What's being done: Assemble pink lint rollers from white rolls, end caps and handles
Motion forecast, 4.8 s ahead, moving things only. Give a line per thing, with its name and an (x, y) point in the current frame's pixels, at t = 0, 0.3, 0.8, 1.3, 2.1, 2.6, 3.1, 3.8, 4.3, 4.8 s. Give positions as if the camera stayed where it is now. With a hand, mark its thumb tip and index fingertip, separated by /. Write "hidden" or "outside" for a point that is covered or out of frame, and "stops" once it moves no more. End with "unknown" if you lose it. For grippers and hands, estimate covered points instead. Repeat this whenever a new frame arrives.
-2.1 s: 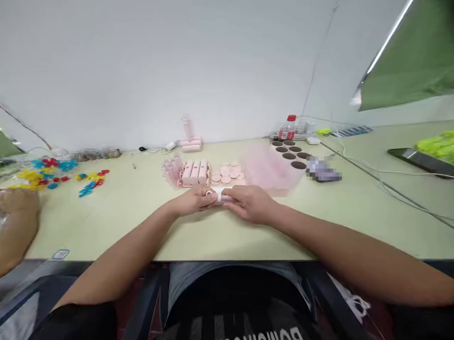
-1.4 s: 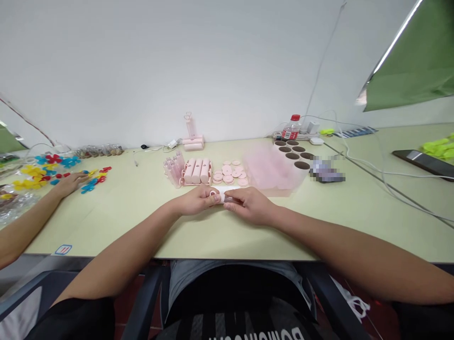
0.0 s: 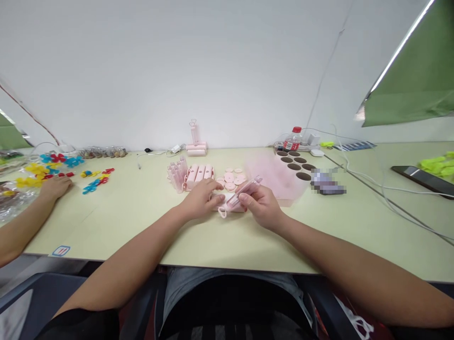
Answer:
clear pink handle with heart loop: (239, 195) (239, 203) (244, 213) (237, 207) (240, 218) (241, 222) (242, 224) (238, 219) (240, 223) (239, 222)
pink roller head with white roll: (230, 203) (225, 201) (218, 186) (219, 187) (220, 189) (223, 187) (224, 188) (218, 184) hidden hidden
left hand: (246, 196)/(245, 193) (250, 211)/(252, 195) (242, 183)/(241, 189) (243, 185)/(241, 189) (246, 190)/(243, 190) (248, 194)/(246, 187) (250, 194)/(247, 186) (244, 188)/(241, 181) (272, 192)/(273, 190) (285, 189)/(282, 193)
right hand: (261, 194)/(259, 198) (258, 199)/(260, 204) (257, 200)/(259, 205) (248, 209)/(249, 206) (249, 205)/(254, 214) (249, 205)/(254, 216) (249, 205)/(254, 216) (245, 207)/(254, 214) (242, 204)/(246, 210) unknown

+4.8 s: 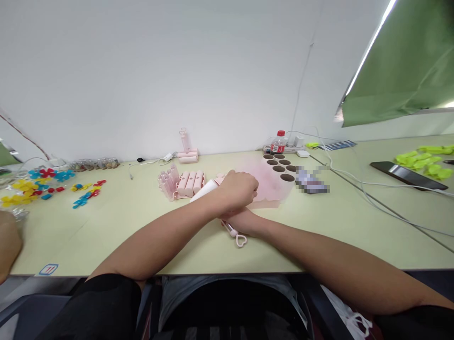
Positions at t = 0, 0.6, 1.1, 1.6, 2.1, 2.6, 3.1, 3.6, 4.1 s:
clear pink handle with heart loop: (232, 228) (231, 228) (232, 226) (232, 226) (232, 226) (233, 230) (233, 233) (232, 232) (233, 238)
pink roller head with white roll: hidden (211, 195) (209, 196) (209, 196) (208, 196) (204, 202) (202, 207) (202, 207) (208, 211)
translucent pink roller cover: hidden (223, 150) (199, 160) (200, 164) (175, 180) (186, 191) (189, 195) (195, 200) (204, 204)
left hand: (274, 192)/(272, 196) (232, 163)/(231, 169) (202, 164)/(212, 169) (205, 169)/(208, 165) (192, 159)/(200, 158) (215, 176)/(219, 174) (220, 180)/(224, 178) (226, 184)/(229, 181) (238, 190)/(242, 189)

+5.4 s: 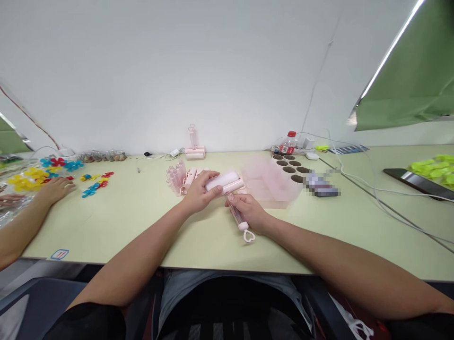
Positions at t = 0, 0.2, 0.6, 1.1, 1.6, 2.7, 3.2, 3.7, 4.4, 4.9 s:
clear pink handle with heart loop: (240, 218) (240, 218) (240, 217) (240, 216) (241, 202) (195, 141) stops
pink roller head with white roll: (226, 186) (226, 186) (226, 185) (227, 184) (242, 173) (207, 150) (195, 153) (198, 151) (196, 153) (194, 155)
translucent pink roller cover: (222, 179) (222, 179) (222, 179) (223, 179) (242, 164) (209, 155) (196, 159) (198, 156) (196, 159) (195, 160)
left hand: (242, 186)/(241, 176) (244, 188)/(242, 176) (245, 189)/(241, 177) (245, 189)/(241, 176) (273, 217)/(253, 227) (214, 140)/(212, 144) (209, 139)/(208, 136) (210, 131)/(210, 133) (272, 147)/(272, 150) (319, 184)/(315, 187)
right hand: (248, 195)/(249, 208) (249, 195)/(250, 208) (250, 193)/(250, 207) (250, 193)/(251, 206) (261, 182)/(260, 195) (254, 194)/(248, 191) (251, 196)/(246, 195) (248, 198)/(246, 202) (244, 207)/(243, 208) (243, 210)/(248, 214)

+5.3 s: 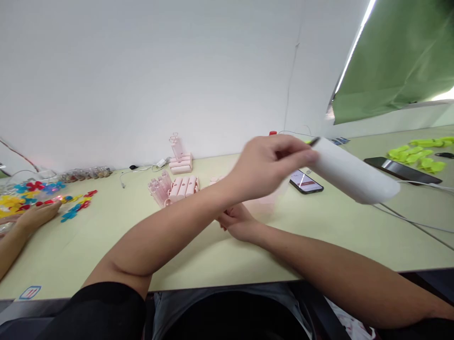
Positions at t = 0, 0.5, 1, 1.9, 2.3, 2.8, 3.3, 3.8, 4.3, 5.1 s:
white roll with cardboard core: (353, 173) (229, 192) (230, 195) (223, 206) (220, 211) (217, 219) (216, 224) (215, 225) (217, 220) (217, 213)
round pink end cap: hidden hidden hidden (213, 200) (206, 200) (199, 198) (202, 202) (202, 201) (207, 199) (211, 194)
left hand: (332, 151)/(331, 160) (234, 192)/(231, 204) (242, 208)/(246, 197) (236, 202)/(232, 204) (232, 197)/(229, 193) (226, 191)/(218, 191) (227, 194)/(227, 199) (225, 191)/(230, 194) (230, 196)/(231, 190) (237, 209)/(232, 180)
right hand: (231, 212)/(237, 217) (245, 200)/(247, 182) (245, 200)/(247, 188) (240, 204)/(239, 194) (236, 208)/(237, 202) (233, 216)/(231, 201) (231, 222)/(229, 209) (229, 224)/(229, 214) (230, 218)/(230, 208) (233, 210)/(232, 199)

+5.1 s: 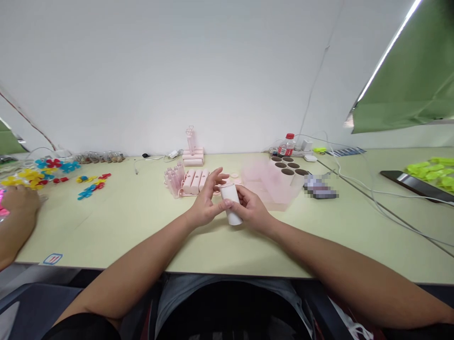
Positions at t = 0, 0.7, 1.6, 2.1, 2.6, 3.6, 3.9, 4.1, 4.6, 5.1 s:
white roll with cardboard core: (231, 204) (236, 201) (237, 203) (236, 208) (234, 217) (247, 185) (248, 180) stops
round pink end cap: (227, 185) (237, 181) (239, 183) (237, 187) (233, 195) hidden hidden hidden hidden hidden
left hand: (252, 202)/(248, 174) (248, 189)/(252, 181) (252, 209)/(254, 203) (254, 211)/(255, 212) (257, 208)/(258, 209) (249, 188)/(248, 202) (251, 188)/(250, 187) (252, 190)/(249, 189) (253, 191)/(247, 190) (254, 197)/(249, 187)
right hand: (248, 202)/(246, 192) (256, 196)/(258, 179) (257, 194)/(261, 185) (256, 199)/(259, 188) (252, 210)/(253, 198) (274, 182)/(283, 173) (277, 177)/(287, 170) (274, 178)/(285, 172) (272, 179)/(282, 172) (276, 174)/(283, 170)

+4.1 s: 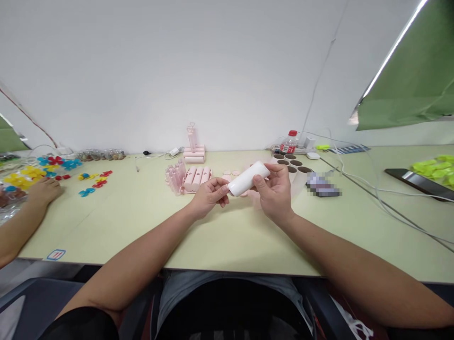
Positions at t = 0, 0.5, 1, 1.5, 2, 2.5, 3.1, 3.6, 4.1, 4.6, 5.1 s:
white roll with cardboard core: (248, 178) (247, 179) (248, 179) (239, 187) (232, 189) (242, 183) (239, 184) (239, 183) (238, 183) (244, 173) (241, 184)
round pink end cap: (228, 191) (230, 191) (232, 191) (233, 199) (233, 198) (246, 187) (243, 189) (243, 188) (242, 188) hidden hidden
pink roller frame: (206, 176) (206, 176) (206, 176) (206, 176) (206, 176) (206, 176) (209, 179) (208, 178) (208, 177) (223, 163) (232, 182)
left hand: (253, 187)/(250, 186) (255, 189)/(248, 188) (256, 194)/(250, 184) (255, 203)/(250, 178) (253, 197)/(250, 176) (234, 183)/(236, 154) (226, 191)/(235, 165) (223, 188)/(235, 164) (222, 188)/(233, 165) (233, 186)/(246, 151) (238, 207)/(255, 162)
right hand: (276, 176)/(287, 169) (274, 177)/(284, 170) (278, 171)/(286, 168) (269, 174)/(266, 178) (258, 195)/(255, 180) (267, 187)/(265, 176) (265, 190)/(261, 178) (265, 189)/(262, 179) (265, 189)/(260, 178) (284, 166)/(257, 176) (277, 167)/(249, 188)

